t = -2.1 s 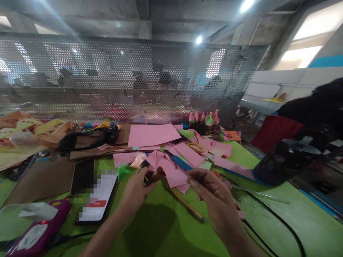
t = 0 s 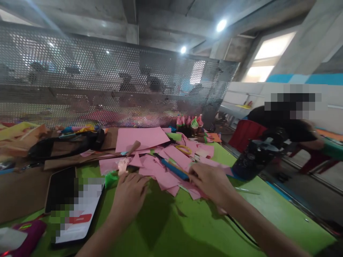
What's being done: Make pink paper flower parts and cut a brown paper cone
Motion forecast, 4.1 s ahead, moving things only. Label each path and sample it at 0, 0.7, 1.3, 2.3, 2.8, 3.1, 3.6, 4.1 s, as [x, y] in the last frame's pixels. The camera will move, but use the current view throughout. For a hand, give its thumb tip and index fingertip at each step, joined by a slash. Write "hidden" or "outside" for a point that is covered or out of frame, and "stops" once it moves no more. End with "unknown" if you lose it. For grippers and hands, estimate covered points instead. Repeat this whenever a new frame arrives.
pink paper sheet: [142, 138] [139, 136] [142, 134] [172, 200] outside outside [170, 242] [167, 233]
left hand: [145, 185]/[150, 181] [151, 188]/[154, 191] [149, 190]/[154, 191] [168, 226]/[173, 220] unknown
right hand: [191, 175]/[191, 177] [166, 141]/[164, 142] [165, 128]/[166, 129] [183, 237]/[177, 232] outside/[217, 225] [209, 249]/[197, 241] [205, 237]/[197, 210] [201, 231]/[192, 210]

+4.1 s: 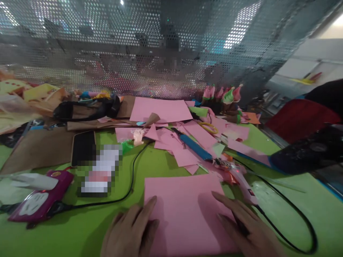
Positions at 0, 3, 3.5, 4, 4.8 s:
pink paper sheet: [188, 214] [180, 209] [182, 213] [183, 214] [187, 217]
right hand: [223, 216]/[214, 194] [224, 216]/[212, 196] [221, 215]/[211, 196] [219, 213]/[211, 194] outside/[199, 256]

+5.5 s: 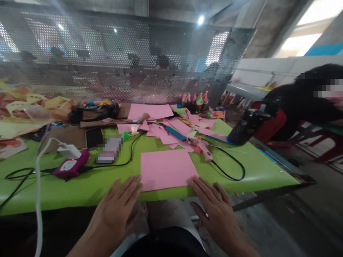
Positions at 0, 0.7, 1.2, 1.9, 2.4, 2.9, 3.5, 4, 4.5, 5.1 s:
blue utility knife: [175, 133] [175, 133] [171, 129] [170, 128] [180, 123] [224, 183] [220, 190] [223, 192] stops
pink paper sheet: [168, 168] [160, 171] [163, 164] [161, 164] [160, 163] [157, 167] hidden hidden [158, 167] [158, 167]
left hand: [144, 207]/[150, 183] [154, 214]/[161, 193] [171, 183]/[174, 165] [167, 185]/[172, 165] [166, 181]/[170, 163] [180, 176]/[182, 162] unknown
right hand: [196, 199]/[189, 181] [191, 199]/[183, 183] [177, 134]/[177, 133] [176, 129]/[176, 127] [183, 128]/[180, 119] [230, 189]/[220, 175] [231, 196]/[217, 181] [232, 198]/[219, 182] stops

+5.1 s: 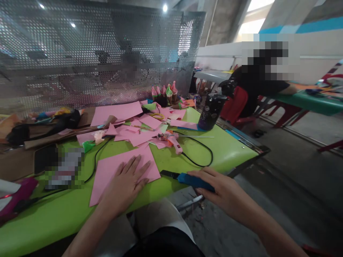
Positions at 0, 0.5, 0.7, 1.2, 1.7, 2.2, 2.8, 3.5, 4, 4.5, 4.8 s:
blue utility knife: [192, 181] [190, 182] [190, 181] [188, 183] [178, 186] [168, 188] [161, 192] [140, 198] [137, 198] [123, 202] [121, 202]
right hand: [200, 185]/[187, 173] [197, 186]/[185, 174] [197, 186]/[184, 175] [194, 187]/[182, 176] [188, 190]/[175, 180] [178, 194]/[165, 182] [171, 197]/[158, 184] [149, 204]/[137, 192] [146, 203]/[134, 189] [132, 206]/[120, 194] [131, 208]/[117, 196]

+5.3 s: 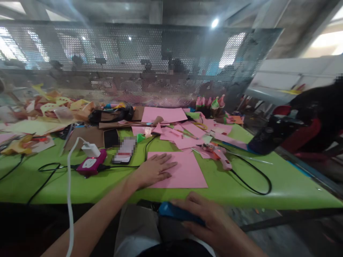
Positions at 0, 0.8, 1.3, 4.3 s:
blue utility knife: [174, 212] [181, 120] [185, 121] [175, 120]
pink paper sheet: [175, 170] [175, 177] [172, 168] [195, 122]
left hand: [172, 176]/[178, 163] [173, 169]/[169, 155] [169, 157]/[169, 149] [161, 141]/[162, 138]
right hand: [186, 219]/[173, 200] [185, 122]/[183, 118] [191, 121]/[189, 117] [173, 86]/[171, 81]

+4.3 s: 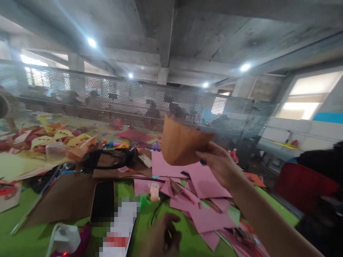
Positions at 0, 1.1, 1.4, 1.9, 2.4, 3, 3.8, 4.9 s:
brown paper sheet: [182, 143] outside outside outside outside outside outside outside
left hand: [175, 226]/[176, 217] outside outside outside outside outside outside outside
right hand: [196, 153]/[194, 145] outside outside outside outside outside outside [225, 240]/[228, 244]

